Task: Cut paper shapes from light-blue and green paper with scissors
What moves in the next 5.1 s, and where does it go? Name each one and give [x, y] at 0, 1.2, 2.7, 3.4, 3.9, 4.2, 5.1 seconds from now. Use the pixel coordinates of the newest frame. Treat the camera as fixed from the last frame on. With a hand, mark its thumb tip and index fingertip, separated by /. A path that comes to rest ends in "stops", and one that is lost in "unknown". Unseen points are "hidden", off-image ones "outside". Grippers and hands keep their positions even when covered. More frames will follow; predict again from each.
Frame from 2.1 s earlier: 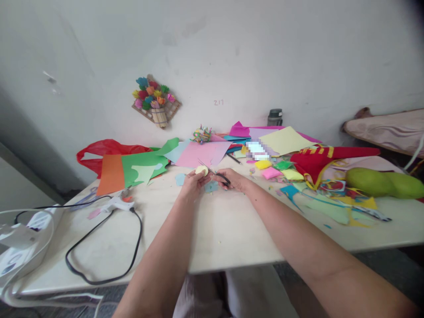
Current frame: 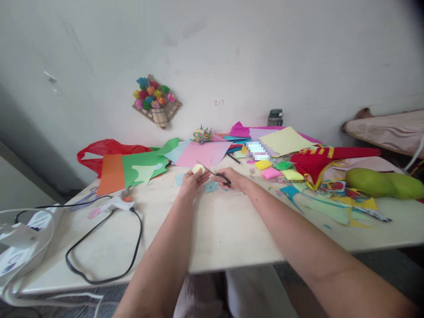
black-handled scissors: [215, 174] [216, 174] [222, 166] [222, 165] [222, 165] [224, 164] [220, 168]
small pale yellow paper piece: [198, 169] [202, 170] [209, 173] [212, 175] [211, 170] [209, 170] [207, 170]
left hand: [203, 170]/[202, 169] [206, 171]/[206, 169] [211, 176]/[208, 176] [214, 177]/[208, 180] [209, 172]/[207, 174] [208, 172]/[205, 174] [208, 172]/[203, 173]
right hand: [211, 179]/[218, 181] [211, 178]/[219, 180] [215, 176]/[218, 167] [217, 173]/[218, 166] [218, 174]/[216, 166] [217, 171]/[220, 164] [212, 174]/[216, 171]

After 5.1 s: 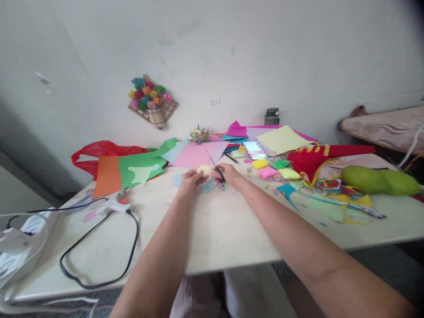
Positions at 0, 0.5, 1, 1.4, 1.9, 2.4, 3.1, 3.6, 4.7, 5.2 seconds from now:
small pale yellow paper piece: [203, 170] [201, 170] [201, 170] [201, 170] [200, 170] [199, 170] [198, 171] [199, 168] [180, 180] [180, 180]
left hand: [204, 172]/[200, 174] [202, 171]/[199, 173] [202, 171]/[198, 173] [201, 171]/[198, 173] [201, 171]/[198, 172] [199, 171]/[198, 171] [199, 171]/[197, 171] [199, 170]/[198, 170] [176, 173]/[172, 174] [208, 188]/[202, 184]
right hand: [209, 174]/[213, 171] [207, 178]/[214, 180] [209, 177]/[214, 180] [209, 177]/[214, 180] [209, 176]/[215, 179] [208, 177]/[217, 180] [209, 180]/[218, 181] [210, 177]/[215, 176] [216, 175]/[220, 171] [216, 184]/[214, 175]

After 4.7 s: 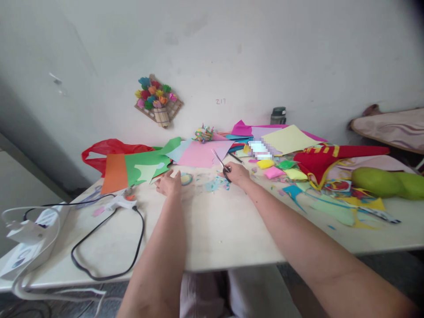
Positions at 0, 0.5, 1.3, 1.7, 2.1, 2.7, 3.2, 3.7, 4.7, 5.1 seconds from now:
black-handled scissors: [223, 166] [217, 174] [223, 167] [226, 162] [224, 161] [231, 158] [226, 161] [225, 161] [215, 171] [214, 171]
small light-blue paper piece: [213, 185] [213, 184] [215, 175] [215, 173] [212, 173] [205, 171] [210, 168] [213, 170] [198, 164] [200, 165]
left hand: [180, 171]/[177, 172] [212, 187]/[206, 182] [212, 173]/[207, 177] [213, 175]/[210, 174] [207, 168]/[209, 172] [204, 168]/[199, 172] [205, 168]/[202, 171] [206, 166]/[207, 173] [201, 166]/[199, 167] [203, 168]/[200, 168]
right hand: [220, 174]/[224, 170] [220, 183]/[218, 174] unknown

